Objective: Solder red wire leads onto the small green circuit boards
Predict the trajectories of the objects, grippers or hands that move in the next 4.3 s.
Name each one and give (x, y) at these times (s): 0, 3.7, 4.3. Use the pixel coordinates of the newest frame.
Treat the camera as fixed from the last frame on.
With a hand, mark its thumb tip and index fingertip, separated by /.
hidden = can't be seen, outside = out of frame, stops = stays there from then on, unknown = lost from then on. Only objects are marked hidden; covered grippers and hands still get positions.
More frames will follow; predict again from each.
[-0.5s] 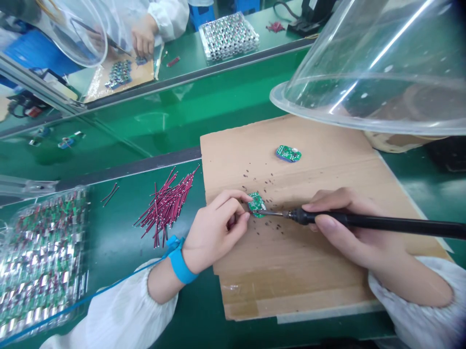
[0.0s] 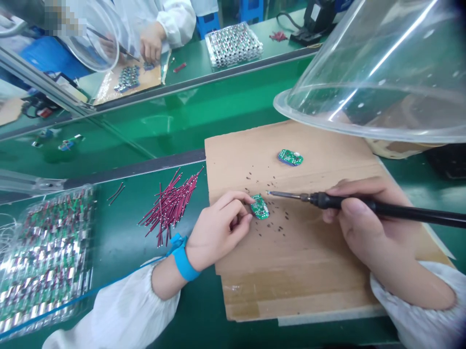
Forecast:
black soldering iron: (364, 207) (273, 213) (277, 218)
small green circuit board: (260, 207) (254, 211) (246, 217)
short red wire lead: hidden (231, 215) (236, 199)
left hand: (247, 218)/(244, 225) (224, 224)/(220, 213) (243, 223)/(240, 218)
right hand: (338, 199)/(335, 195) (263, 212)/(249, 205) (253, 219)/(252, 211)

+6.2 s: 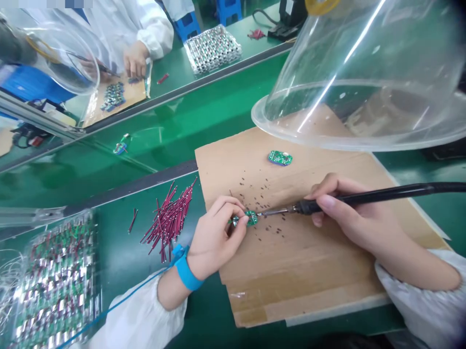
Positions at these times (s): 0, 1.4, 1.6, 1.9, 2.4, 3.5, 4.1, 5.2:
right hand: (315, 196)/(316, 206) (321, 196)/(322, 208) (312, 201)/(314, 211) (309, 203)/(310, 209) (308, 204)/(311, 212) (316, 198)/(323, 211) (312, 202)/(318, 212) (307, 206)/(313, 213)

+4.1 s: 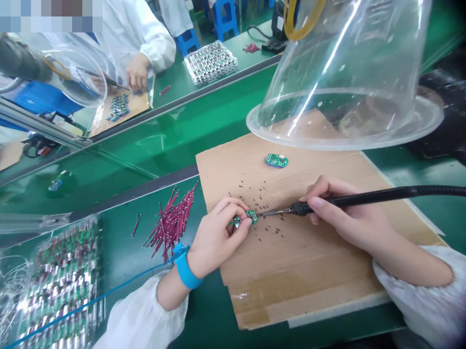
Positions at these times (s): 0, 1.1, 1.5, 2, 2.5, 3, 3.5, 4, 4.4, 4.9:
black soldering iron: (344, 201) (340, 204) (340, 204) (340, 204) (341, 204) (342, 204) (356, 194) (347, 204) (342, 206) (342, 208)
right hand: (306, 200)/(313, 210) (302, 205)/(309, 212) (302, 205)/(307, 211) (302, 206)/(308, 212) (302, 206)/(306, 211) (303, 205)/(309, 212) (323, 186)/(325, 196) (310, 202)/(317, 211) (306, 205)/(312, 213) (304, 208)/(309, 213)

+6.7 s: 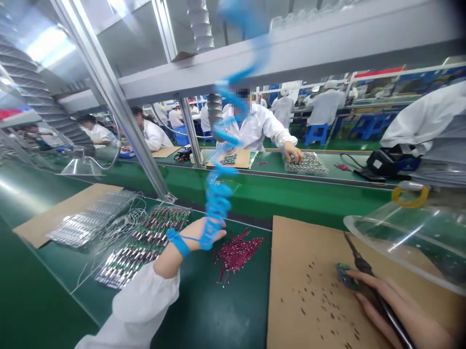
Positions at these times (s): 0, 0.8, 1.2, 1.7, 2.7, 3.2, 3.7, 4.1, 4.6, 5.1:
black soldering iron: (379, 301) (366, 338) (364, 336) (395, 342) outside outside outside outside outside outside
small green circuit board: (347, 276) (325, 301) (324, 298) (327, 292) stops
short red wire lead: hidden hidden (245, 237) (312, 289) (315, 283) hidden hidden hidden hidden hidden
left hand: (225, 231)/(225, 229) (239, 240)/(236, 244) (247, 235)/(247, 237) (316, 292)/(315, 295) (316, 292)/(315, 296) (315, 297)/(311, 300) stops
right hand: (359, 296)/(352, 274) (345, 326)/(329, 304) (345, 323)/(325, 297) (356, 314)/(344, 296) (398, 322)/(404, 313) (410, 325)/(411, 331) (398, 324)/(404, 334) (395, 324)/(398, 332) (396, 323)/(396, 328) (392, 321)/(392, 324)

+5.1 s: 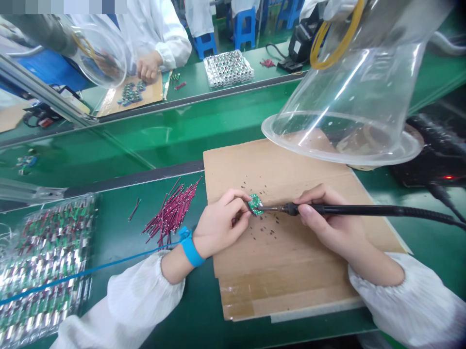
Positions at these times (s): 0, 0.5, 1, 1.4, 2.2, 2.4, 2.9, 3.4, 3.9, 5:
black soldering iron: (331, 209) (329, 210) (330, 210) (345, 199) (350, 196) (359, 196) (357, 200) (351, 203) (338, 212) (333, 217)
right hand: (298, 204)/(298, 205) (296, 206)/(295, 204) (297, 207)/(297, 204) (327, 192)/(328, 186) (325, 189)/(329, 180) (329, 187)/(331, 176) (320, 192)/(333, 182) (319, 201)/(317, 200) (303, 211)/(303, 209) (299, 216)/(301, 212)

